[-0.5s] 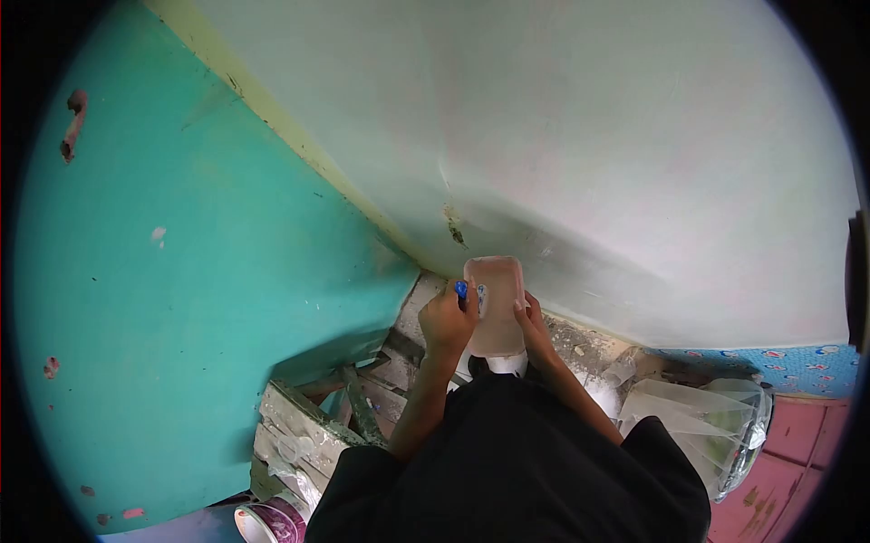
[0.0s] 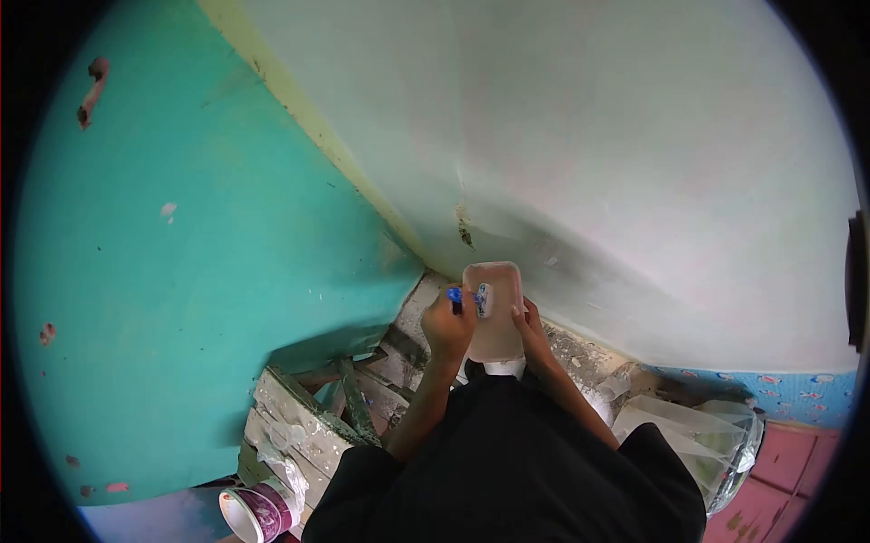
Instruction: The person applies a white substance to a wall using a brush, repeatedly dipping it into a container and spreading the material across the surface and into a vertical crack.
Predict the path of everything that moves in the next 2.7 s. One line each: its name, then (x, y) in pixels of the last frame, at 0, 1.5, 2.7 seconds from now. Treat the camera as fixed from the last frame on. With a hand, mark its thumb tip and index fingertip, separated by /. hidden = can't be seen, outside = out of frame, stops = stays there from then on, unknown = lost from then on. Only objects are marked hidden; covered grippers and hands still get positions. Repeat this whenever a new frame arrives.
translucent rectangular plastic container: (495, 311) (518, 318) (507, 321)
blue-handled brush: (466, 297) (429, 242) (402, 220)
left hand: (465, 288)/(460, 290) (423, 250)/(426, 249) (393, 233)/(399, 238)
right hand: (517, 309)/(518, 297) (536, 319)/(544, 311) (524, 320)/(531, 312)

